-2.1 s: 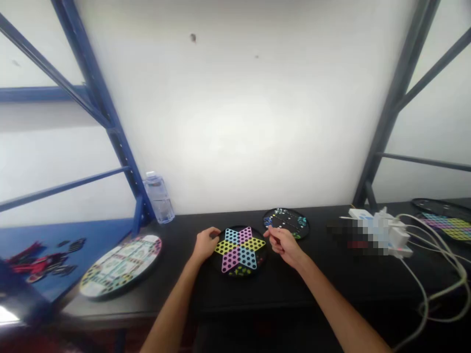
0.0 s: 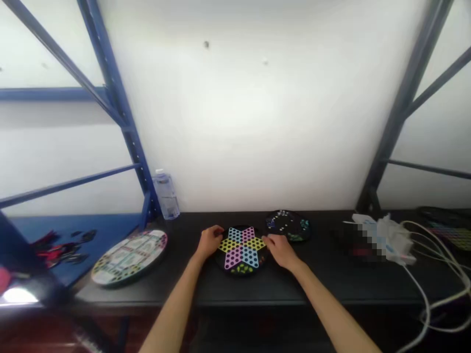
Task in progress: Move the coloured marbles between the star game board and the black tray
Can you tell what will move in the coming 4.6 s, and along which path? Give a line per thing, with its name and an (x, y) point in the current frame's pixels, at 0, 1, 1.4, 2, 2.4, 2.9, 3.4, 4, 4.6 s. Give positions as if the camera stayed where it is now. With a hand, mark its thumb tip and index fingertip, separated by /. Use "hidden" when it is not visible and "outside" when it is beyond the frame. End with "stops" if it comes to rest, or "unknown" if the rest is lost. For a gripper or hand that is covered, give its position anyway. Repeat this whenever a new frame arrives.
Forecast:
bunch of red marbles: hidden (267, 233) (278, 228) (280, 224) (281, 222) (283, 220) hidden hidden hidden
right hand: (264, 238)/(272, 249) (269, 229)/(268, 237) (278, 225)/(282, 237) (259, 259)/(263, 263) (259, 266)/(261, 263) (286, 216)/(283, 219) (287, 208)/(289, 216) (279, 217)/(285, 220) (279, 218)/(283, 219)

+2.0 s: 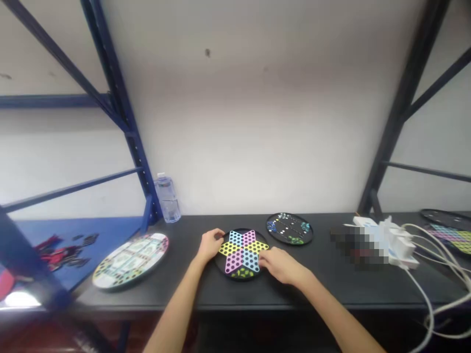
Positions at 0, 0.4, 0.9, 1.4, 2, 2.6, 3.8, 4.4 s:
left hand: (223, 239)/(226, 235) (222, 239)/(226, 236) (223, 239)/(226, 236) (223, 239)/(226, 236) (223, 239)/(226, 236) (223, 239)/(226, 236) (224, 238)/(227, 236) (245, 223)/(248, 222)
right hand: (261, 263)/(264, 267) (260, 270)/(263, 267) (287, 219)/(284, 222) (288, 211)/(290, 220) (280, 221)/(286, 223) (280, 221)/(284, 222) (282, 222)/(285, 223) (278, 221)/(284, 221)

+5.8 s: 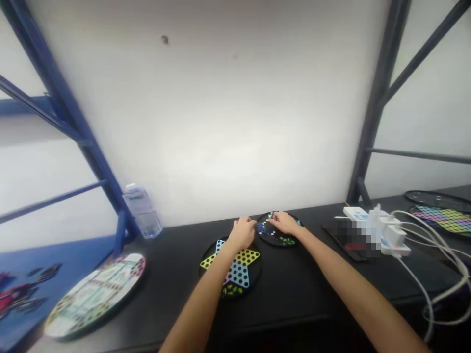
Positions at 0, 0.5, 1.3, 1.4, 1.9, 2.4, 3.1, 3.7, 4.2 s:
left hand: (253, 227)/(258, 224) (204, 232)/(209, 229) (201, 240)/(205, 237) (201, 240)/(205, 237) (201, 241)/(205, 238) (201, 241)/(205, 238) (210, 248)/(213, 247) (198, 254)/(205, 241) (199, 251)/(205, 240)
right hand: (271, 219)/(276, 222) (280, 216)/(278, 220) (275, 223)/(273, 223) (275, 224)/(273, 224) (275, 221)/(275, 224) (282, 223)/(278, 221) (280, 232)/(278, 232) (245, 285)/(244, 286) (255, 254)/(251, 253)

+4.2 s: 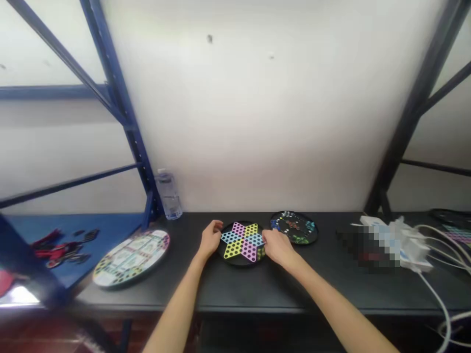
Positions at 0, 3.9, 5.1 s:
bunch of yellow-green marbles: (261, 253) (272, 230) hidden
right hand: (270, 244)/(266, 243) (265, 229)/(264, 232) (259, 241)/(261, 240)

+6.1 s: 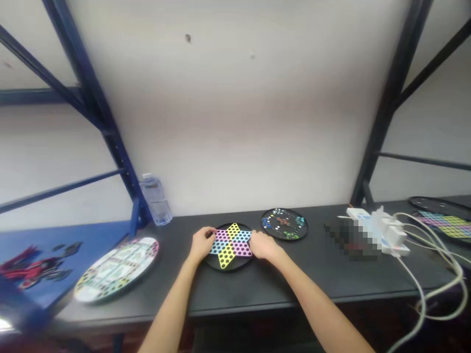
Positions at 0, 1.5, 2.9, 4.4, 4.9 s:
bunch of yellow-green marbles: hidden hidden (251, 229) (262, 215) hidden
right hand: (252, 243)/(253, 239) (250, 245)/(253, 244) (252, 230)/(255, 231) (262, 211)/(266, 223) (288, 206)/(293, 208)

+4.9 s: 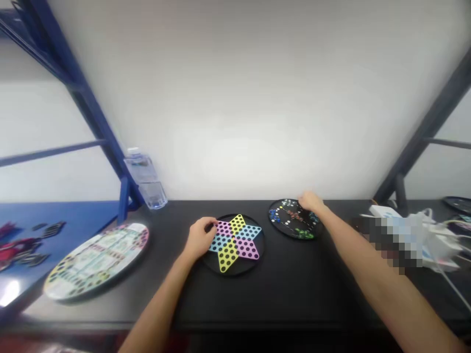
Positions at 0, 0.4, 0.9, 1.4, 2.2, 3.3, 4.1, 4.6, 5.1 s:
right hand: (299, 197)/(304, 199) (295, 197)/(301, 199) (297, 196)/(302, 199) (302, 193)/(305, 199) (309, 204)/(309, 202) (311, 207)/(308, 204) (305, 200)/(298, 199) stops

